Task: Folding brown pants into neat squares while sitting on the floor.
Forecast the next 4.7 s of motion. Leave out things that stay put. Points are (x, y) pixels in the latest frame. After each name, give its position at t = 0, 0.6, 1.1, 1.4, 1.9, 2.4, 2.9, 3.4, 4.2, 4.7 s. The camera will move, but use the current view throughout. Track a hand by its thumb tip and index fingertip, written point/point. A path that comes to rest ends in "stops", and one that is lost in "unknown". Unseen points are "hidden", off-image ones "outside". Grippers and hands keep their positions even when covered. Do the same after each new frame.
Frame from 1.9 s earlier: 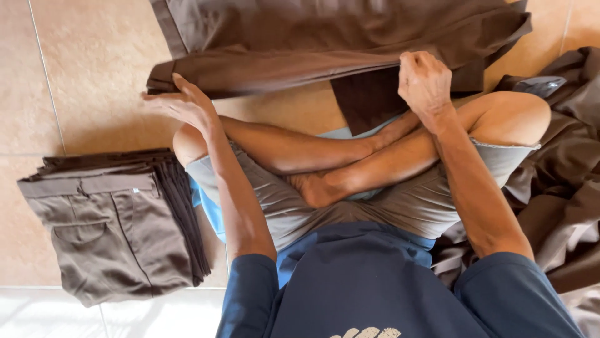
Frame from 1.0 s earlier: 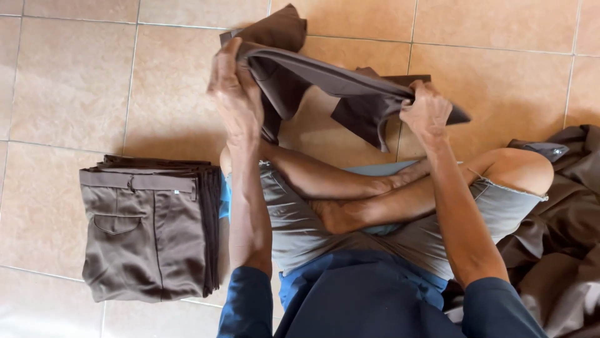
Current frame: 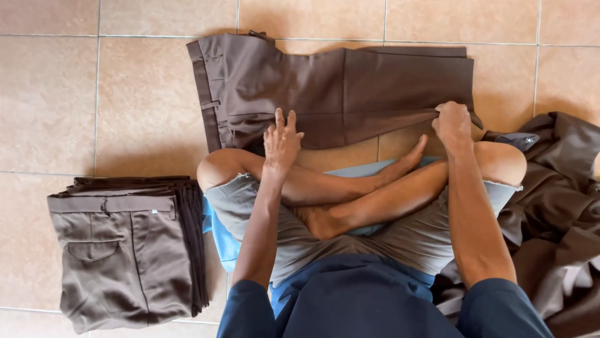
brown pants: (328, 94) (315, 91) (307, 94) (304, 98) (301, 99) (311, 92) (314, 98) (311, 88) (316, 95) (263, 90)
left hand: (296, 137)/(289, 118) (268, 135)/(264, 114) (278, 109)/(275, 100) (280, 101)/(275, 94) (278, 98)/(266, 87) (316, 120)/(298, 87) (316, 115)/(291, 89) (328, 129)/(314, 96) (318, 129)/(310, 106) (273, 99)/(280, 105)
right hand: (439, 122)/(436, 109) (439, 128)/(429, 113) (437, 108)/(438, 101) (431, 103)/(434, 101) (432, 101)/(445, 99) (449, 105)/(451, 105) (452, 114)/(456, 121) (415, 110)/(415, 99) (449, 98)/(452, 95) (359, 84)/(365, 75)

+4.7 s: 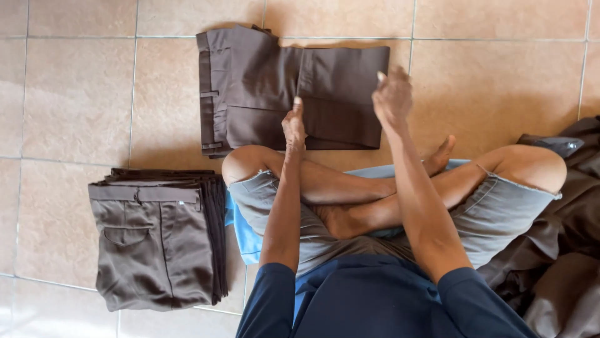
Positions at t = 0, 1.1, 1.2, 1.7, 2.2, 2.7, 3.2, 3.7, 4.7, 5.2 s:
brown pants: (286, 92) (317, 90) (314, 91) (320, 93) (328, 93) (340, 100) (298, 90) (333, 89) (349, 92) (324, 32)
left hand: (295, 101)/(303, 107) (319, 113)/(314, 110) (310, 122)/(307, 119) (333, 122)/(322, 119) (345, 119)/(340, 105) (356, 124)/(348, 111) (353, 128)/(356, 127) (359, 146)/(365, 151) (302, 117)/(294, 113) (366, 26)/(370, 27)
right hand: (382, 83)/(388, 75) (468, 89)/(474, 91) (450, 88)/(458, 94) (451, 91)/(462, 93) (463, 97)/(475, 97) (496, 78)/(506, 77) (299, 68)/(301, 68) (402, 91)/(412, 91) (399, 101)/(396, 85) (420, 3)/outside

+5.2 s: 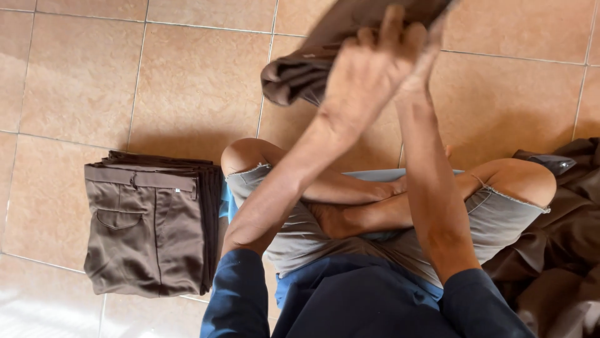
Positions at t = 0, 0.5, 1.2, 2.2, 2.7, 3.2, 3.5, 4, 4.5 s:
brown pants: (342, 38) (359, 81) (382, 77) (371, 86) (371, 84) (359, 77) (359, 76) (362, 84) (365, 86)
left hand: (388, 37)/(393, 39) (346, 141)/(342, 129) (325, 132)/(325, 135) (330, 137)/(322, 142) (289, 75)/(287, 80) (308, 107)/(284, 98) (338, 137)/(317, 108) (325, 137)/(310, 103) (326, 137)/(311, 104)
right hand: (439, 19)/outside (400, 122)/(395, 135) (403, 121)/(415, 121) (419, 116)/(428, 92) (416, 116)/(424, 89) (422, 109)/(428, 103) (425, 105)/(440, 102) (419, 119)/(426, 117) (427, 105)/(428, 108)

